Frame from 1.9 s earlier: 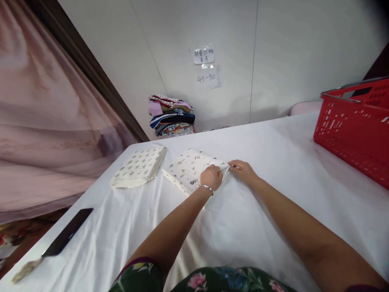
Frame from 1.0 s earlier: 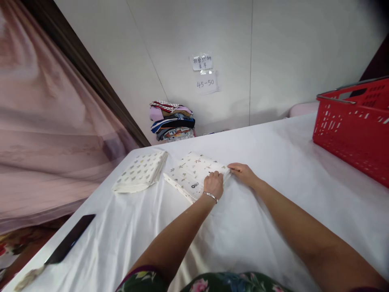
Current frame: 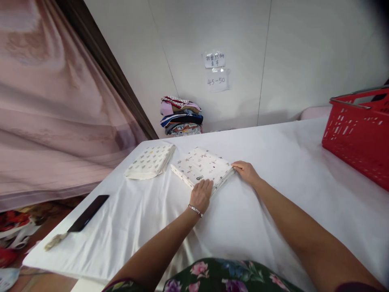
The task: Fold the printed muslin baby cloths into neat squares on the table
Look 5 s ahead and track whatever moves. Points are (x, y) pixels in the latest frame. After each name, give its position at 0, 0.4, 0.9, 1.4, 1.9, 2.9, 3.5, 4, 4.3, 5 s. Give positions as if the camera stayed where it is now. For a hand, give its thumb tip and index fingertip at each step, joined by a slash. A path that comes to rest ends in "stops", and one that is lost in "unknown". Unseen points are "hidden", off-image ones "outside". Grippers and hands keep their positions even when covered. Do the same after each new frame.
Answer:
white muslin cloth with animal and plant print: (202, 169) (202, 169) (202, 169) (209, 170) (204, 172) (205, 179) (204, 179) (202, 179) (202, 180) (210, 182)
left hand: (206, 190)/(214, 183) (207, 193)/(214, 184) (214, 197)/(214, 185) (221, 193)/(222, 182) (198, 189)/(200, 185) (179, 188)/(175, 181) (197, 197)/(197, 184) (206, 205)/(208, 189) (201, 204)/(205, 193) (195, 186)/(194, 177)
right hand: (235, 167)/(230, 167) (235, 169)/(231, 167) (234, 170)/(228, 165) (242, 165)/(238, 162) (211, 203)/(202, 190) (233, 207)/(221, 196) (222, 208)/(215, 194) (221, 207)/(213, 195) (213, 211)/(203, 195) (219, 170)/(225, 162)

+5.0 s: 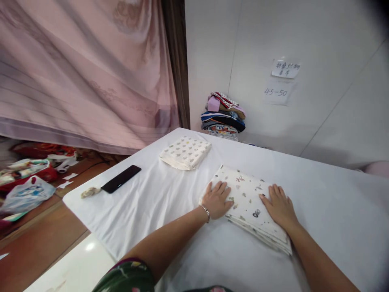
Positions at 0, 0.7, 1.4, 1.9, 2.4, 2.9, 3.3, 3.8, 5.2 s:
white muslin cloth with animal and plant print: (248, 204) (248, 203) (240, 196) (239, 198) (238, 199) (237, 197) (237, 196) (236, 195) (241, 234)
left hand: (232, 202)/(232, 190) (228, 163)/(221, 164) (227, 187)/(222, 174) (208, 187)/(200, 182) (204, 191)/(198, 183) (203, 193)/(200, 182) (204, 211)/(212, 204) (198, 203)/(211, 198) (222, 185)/(219, 184)
right hand: (262, 194)/(269, 186) (262, 196)/(266, 186) (249, 206)/(249, 193) (267, 209)/(275, 199) (269, 222)/(276, 206) (264, 243)/(256, 227) (272, 239)/(256, 224) (271, 231)/(252, 215) (272, 205)/(268, 200)

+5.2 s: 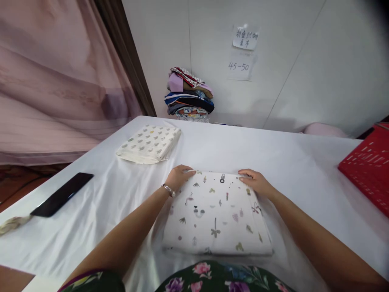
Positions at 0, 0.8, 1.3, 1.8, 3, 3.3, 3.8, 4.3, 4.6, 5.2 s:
white muslin cloth with animal and plant print: (217, 211) (216, 209) (218, 209) (218, 210) (220, 213) (222, 216) (226, 134) (219, 169) stops
left hand: (195, 172)/(193, 171) (195, 172)/(195, 173) (194, 172)/(195, 173) (209, 186)/(209, 172) (207, 179)/(208, 170) (206, 183)/(208, 180) (202, 137)/(203, 127) (201, 190)/(207, 183) (201, 191)/(206, 185) (212, 191)/(214, 183)
right hand: (241, 178)/(238, 174) (246, 175)/(249, 177) (244, 175)/(241, 170) (221, 193)/(219, 175) (229, 184)/(229, 177) (233, 190)/(233, 181) (256, 144)/(250, 134) (246, 188)/(234, 183) (246, 191)/(235, 186) (235, 190)/(230, 187)

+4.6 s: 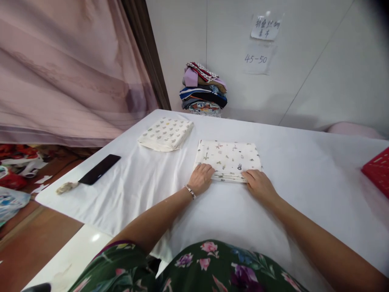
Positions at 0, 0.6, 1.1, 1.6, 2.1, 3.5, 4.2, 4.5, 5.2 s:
left hand: (209, 178)/(214, 173) (219, 178)/(221, 172) (220, 175)/(221, 172) (220, 177)/(221, 172) (219, 180)/(219, 177) (224, 179)/(221, 179) (233, 185)/(231, 171) (231, 189)/(231, 171) (236, 181)/(235, 173)
right hand: (252, 181)/(242, 176) (241, 180)/(237, 177) (243, 181)/(238, 177) (244, 180)/(237, 176) (247, 182)/(238, 178) (243, 184)/(238, 181) (232, 190)/(227, 175) (239, 166)/(240, 152) (265, 171)/(266, 175)

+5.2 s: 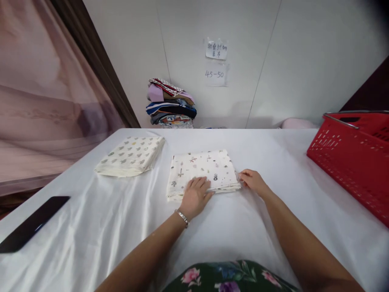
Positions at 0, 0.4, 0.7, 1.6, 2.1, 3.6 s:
left hand: (213, 192)/(212, 184) (238, 183)/(234, 182) (237, 182)/(234, 183) (239, 183)/(237, 183) (238, 184)/(237, 184) (240, 186)/(235, 182)
right hand: (239, 175)/(240, 179) (239, 181)/(241, 183) (239, 183)/(241, 183) (242, 183)/(241, 184) stops

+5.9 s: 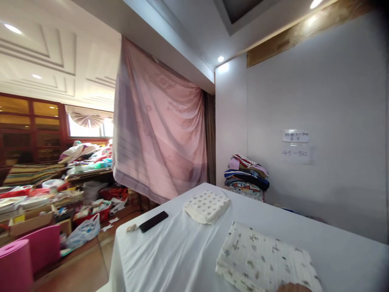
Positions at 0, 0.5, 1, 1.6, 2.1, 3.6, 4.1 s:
white muslin cloth with animal and plant print: hidden (263, 253) (262, 259) (275, 276) (272, 270) (266, 265) (264, 257)

